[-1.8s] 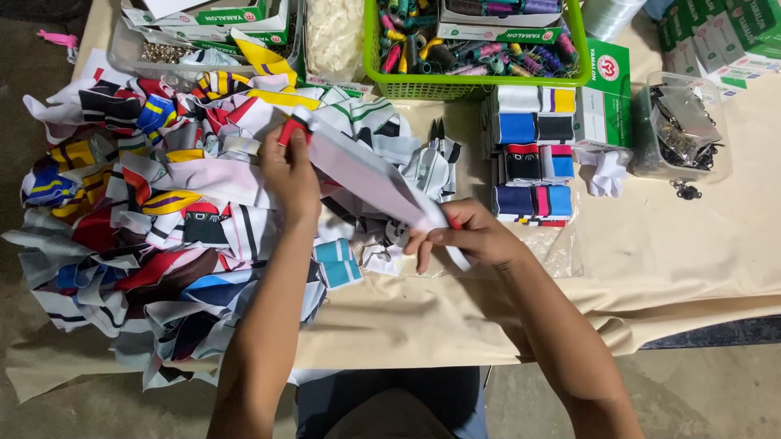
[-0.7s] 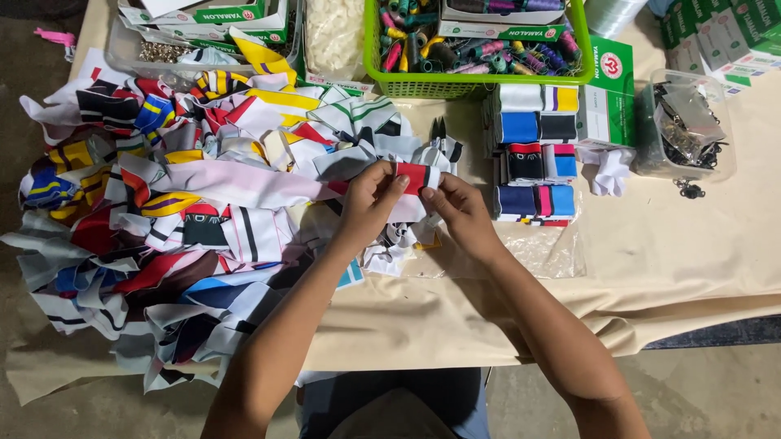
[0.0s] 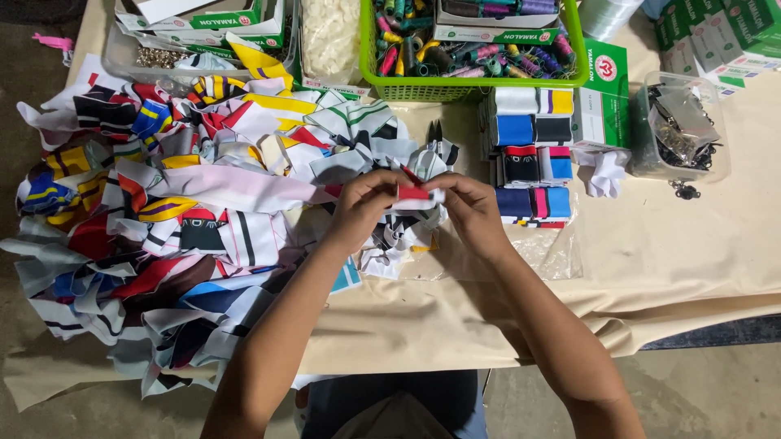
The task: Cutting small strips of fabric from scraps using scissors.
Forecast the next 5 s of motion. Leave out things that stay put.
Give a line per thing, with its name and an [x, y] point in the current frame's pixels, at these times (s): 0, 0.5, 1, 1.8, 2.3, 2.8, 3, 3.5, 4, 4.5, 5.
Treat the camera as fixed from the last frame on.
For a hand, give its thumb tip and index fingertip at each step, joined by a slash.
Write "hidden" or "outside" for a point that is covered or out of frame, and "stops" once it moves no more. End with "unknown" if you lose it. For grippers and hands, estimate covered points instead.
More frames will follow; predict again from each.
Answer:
red and white fabric strip bundle: [415, 195] [411, 191] [403, 186] [386, 184] [402, 187] [415, 185] [413, 178] [413, 179] [414, 194] [411, 194] [366, 194]
left hand: [401, 191]/[412, 183] [415, 190]/[410, 170] [413, 190]/[410, 180] [317, 140]/[308, 136] [406, 189]/[407, 180] [414, 195]/[412, 190] [409, 188]/[409, 187] [410, 190]/[414, 182] [408, 192]/[411, 173] [409, 187]/[409, 182] [343, 153]/[339, 145]
right hand: [439, 186]/[424, 185] [425, 194]/[418, 186] [421, 193]/[406, 168] [462, 231]/[454, 231] [421, 193]/[431, 157] [428, 187]/[423, 187] [423, 189]/[418, 188] [424, 191]/[416, 187] [425, 193]/[424, 177] [414, 205]/[425, 148] [368, 249]/[375, 253]

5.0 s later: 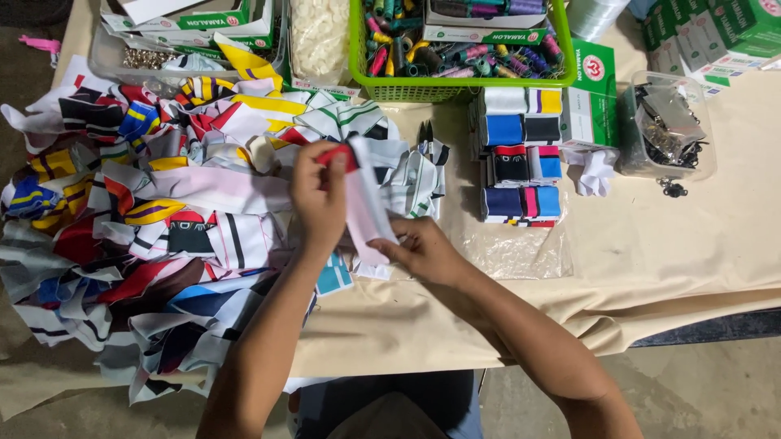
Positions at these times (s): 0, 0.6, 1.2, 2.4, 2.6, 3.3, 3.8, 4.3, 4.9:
red and white fabric strip bundle: [360, 195] [407, 192] [408, 178] [397, 191] [387, 195] [400, 191] [407, 177] [407, 199] [403, 187]
left hand: [337, 155]/[333, 147] [410, 196]/[408, 185] [405, 189]/[403, 182] [400, 185]/[395, 178] [383, 174]/[380, 166] [405, 196]/[405, 184] [409, 187]/[404, 185] [384, 184]/[404, 178] [403, 185]/[405, 183]
right hand: [363, 250]/[370, 254] [425, 194]/[419, 191] [423, 189]/[417, 185] [404, 203]/[415, 149] [393, 221]/[389, 181] [407, 200]/[404, 171] [416, 189]/[410, 184] [443, 190]/[416, 181] [413, 195]/[416, 153]

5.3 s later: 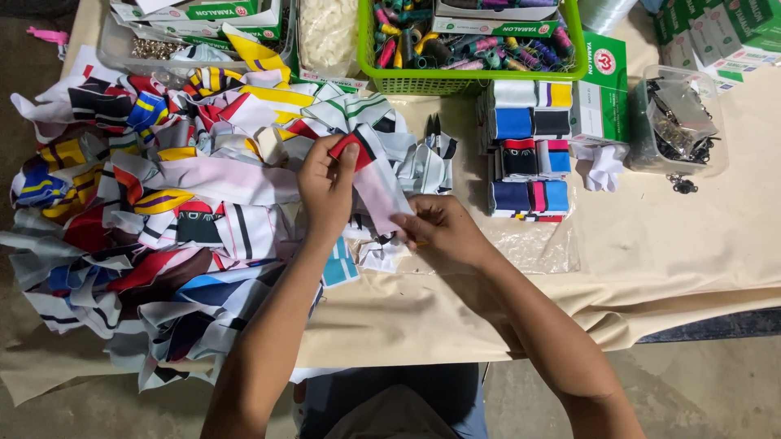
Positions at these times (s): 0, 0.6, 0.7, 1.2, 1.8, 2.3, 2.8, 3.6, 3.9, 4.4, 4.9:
red and white fabric strip bundle: [372, 177] [411, 192] [414, 196] [411, 191] [413, 194] [414, 188] [410, 186] [412, 183] [410, 175] [417, 195] [413, 182]
left hand: [351, 145]/[353, 144] [424, 201]/[416, 188] [423, 197]/[418, 190] [414, 187]/[415, 182] [411, 188]/[411, 189] [411, 186]/[411, 183] [409, 183]/[410, 178] [406, 185]/[409, 175] [407, 182]/[406, 168] [406, 182]/[418, 181] [414, 192]/[410, 180]
right hand: [397, 220]/[400, 231] [433, 184]/[434, 201] [441, 180]/[438, 208] [425, 192]/[426, 208] [417, 191]/[419, 186] [441, 190]/[437, 171] [421, 189]/[419, 176] [421, 188]/[413, 183] [426, 185]/[415, 179] [434, 184]/[425, 174] [425, 187]/[419, 183]

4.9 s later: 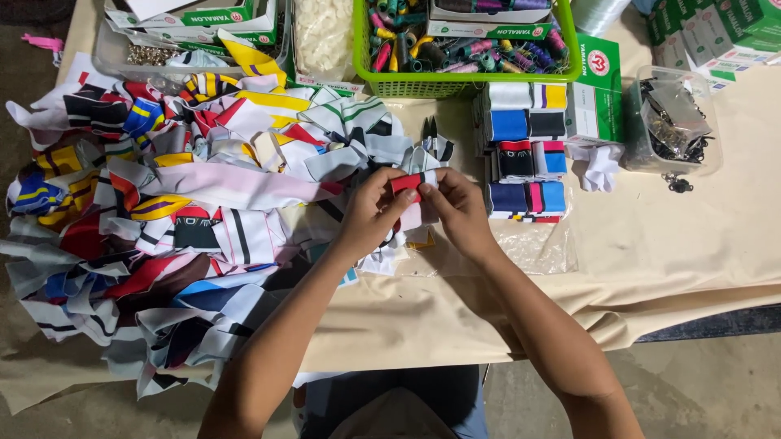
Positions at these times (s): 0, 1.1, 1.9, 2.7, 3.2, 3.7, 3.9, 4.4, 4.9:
red and white fabric strip bundle: [411, 184] [411, 187] [413, 195] [407, 195] [410, 187] [414, 187] [437, 197] [507, 198] [515, 198]
left hand: [413, 195]/[408, 182] [412, 191]/[410, 180] [411, 191]/[412, 182] [411, 189]/[410, 181] [411, 187]/[406, 179] [411, 186]/[405, 180] [432, 195]/[427, 190] [503, 196]/[495, 199] [504, 196]/[485, 179]
right hand: [423, 189]/[417, 185] [427, 184]/[428, 164] [437, 179]/[422, 171] [424, 183]/[418, 179] [427, 182]/[423, 175] [435, 176]/[432, 170] [540, 131]/[533, 126] [602, 124]/[596, 118] [584, 125]/[578, 117]

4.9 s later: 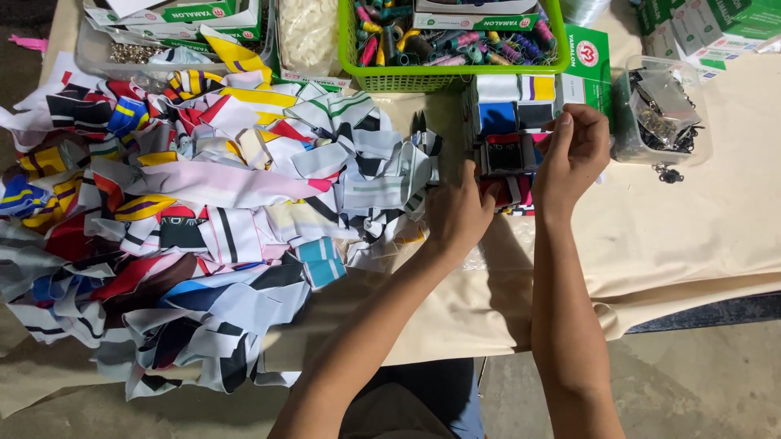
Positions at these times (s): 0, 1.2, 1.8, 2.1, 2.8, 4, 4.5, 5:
black and white fabric strip: [378, 224] [378, 224] [343, 171] [332, 165] [346, 181] [393, 194] [409, 190] [410, 198]
white fabric strip with green stripes: [384, 189] [384, 189] [349, 144] [342, 142] [349, 147] [382, 164] [370, 158] [349, 152]
left hand: [493, 190]/[474, 173] [466, 210]/[468, 191] [327, 131]/[328, 122] [302, 129]/[304, 130] [342, 131]/[337, 116] [391, 173]/[382, 138] [357, 149]/[359, 153] [414, 190]/[429, 204]
right hand: [570, 116]/[565, 109] [553, 118]/[547, 113] [400, 219]/[404, 208] [403, 212]/[398, 206] [382, 243]/[374, 229] [422, 173]/[418, 175] [459, 160]/[442, 145] [430, 182]/[413, 171]

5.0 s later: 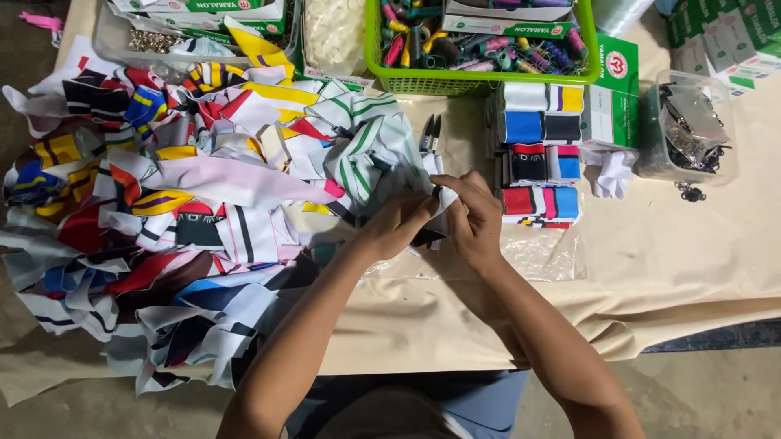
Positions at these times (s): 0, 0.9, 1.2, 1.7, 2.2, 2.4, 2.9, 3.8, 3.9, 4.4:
black and white fabric strip: [433, 207] [428, 191] [444, 179] [431, 188] [376, 149] [420, 143] [376, 209] [375, 154] [376, 154] [396, 169]
left hand: [435, 198]/[447, 211] [442, 212]/[421, 220] [442, 205]/[413, 212] [432, 200]/[430, 213] [359, 157]/[359, 132] [404, 172]/[412, 168] [374, 155]/[386, 170] [385, 166]/[379, 143] [391, 166]/[390, 170] [395, 170]/[396, 185]
right hand: [452, 190]/[435, 178] [456, 183]/[453, 163] [471, 170]/[481, 139] [456, 175]/[457, 134] [432, 210]/[422, 189] [453, 173]/[447, 197] [357, 340]/[382, 276] [412, 192]/[413, 174] [389, 198]/[400, 162] [427, 184]/[408, 184]

